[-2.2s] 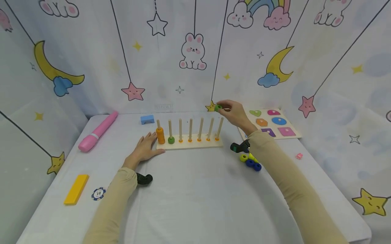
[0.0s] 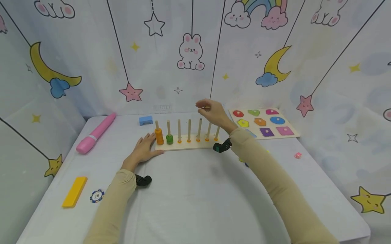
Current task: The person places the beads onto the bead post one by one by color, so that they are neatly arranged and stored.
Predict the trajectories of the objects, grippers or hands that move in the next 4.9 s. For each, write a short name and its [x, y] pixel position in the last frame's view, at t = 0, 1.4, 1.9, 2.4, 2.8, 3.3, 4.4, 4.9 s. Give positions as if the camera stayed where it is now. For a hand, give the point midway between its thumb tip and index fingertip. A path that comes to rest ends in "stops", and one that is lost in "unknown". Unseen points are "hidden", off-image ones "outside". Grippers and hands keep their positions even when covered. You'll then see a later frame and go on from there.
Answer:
red bead: [255, 148] [255, 148] [255, 148] [250, 133] [230, 113] [203, 106] [179, 140] [179, 140]
right hand: [199, 107] [261, 145] [256, 149] [252, 132] [232, 112] [204, 105] [180, 118] [201, 106]

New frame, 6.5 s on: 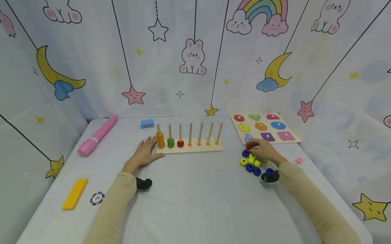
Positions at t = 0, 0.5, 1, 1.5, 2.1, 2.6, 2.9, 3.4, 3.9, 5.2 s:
red bead: [249, 146] [246, 136] [223, 109] [188, 117] [180, 122] [180, 140] stops
blue bead: [246, 154] [246, 154] [246, 154] [246, 154] [246, 154] [246, 154] [246, 154] [246, 154] [246, 154] [240, 134]
right hand: [249, 148] [246, 135] [225, 107] [189, 115] [180, 120] [183, 119] [198, 112] [231, 116] [244, 139] [240, 132]

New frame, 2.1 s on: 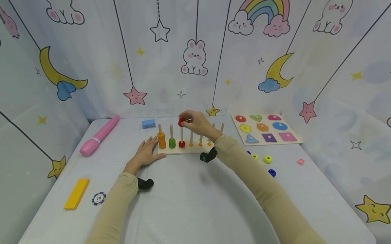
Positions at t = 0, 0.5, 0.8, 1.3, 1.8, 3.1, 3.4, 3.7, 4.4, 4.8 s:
red bead: [181, 123] [182, 140] stops
blue bead: [247, 154] [247, 154] [247, 154] [247, 154] [247, 154] [241, 135] [232, 118] [215, 113] [192, 122] [191, 143]
right hand: [181, 120] [184, 119] [200, 113] [232, 117] [246, 140] [242, 133] [233, 115] [217, 110] [192, 120] [194, 118]

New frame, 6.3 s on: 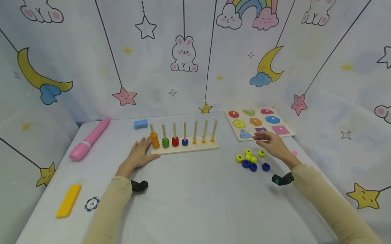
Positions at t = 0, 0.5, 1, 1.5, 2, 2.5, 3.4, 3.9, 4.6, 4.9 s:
blue bead: [266, 167] [266, 167] [265, 165] [247, 139] [221, 112] [192, 114] [184, 138] stops
right hand: [257, 138] [265, 159] [264, 163] [248, 137] [222, 110] [191, 112] [183, 118] [199, 112] [241, 128] [251, 139]

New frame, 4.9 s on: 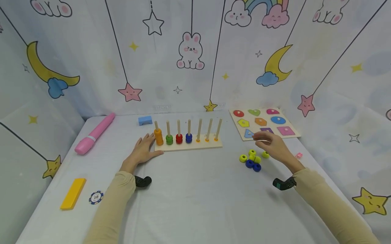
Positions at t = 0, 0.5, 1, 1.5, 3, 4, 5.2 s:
blue bead: [257, 167] [257, 167] [256, 168] [258, 159] [190, 118] [189, 133] [189, 133]
right hand: [256, 139] [259, 161] [258, 168] [259, 158] [189, 117] [204, 115] [251, 155]

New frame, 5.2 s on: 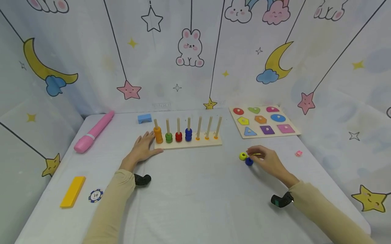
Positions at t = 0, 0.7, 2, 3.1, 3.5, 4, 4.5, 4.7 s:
blue bead: [249, 162] [247, 164] [206, 112] [188, 127] stops
right hand: [251, 154] [250, 164] [208, 110] [190, 112] [198, 110] [234, 113] [258, 133] [263, 141]

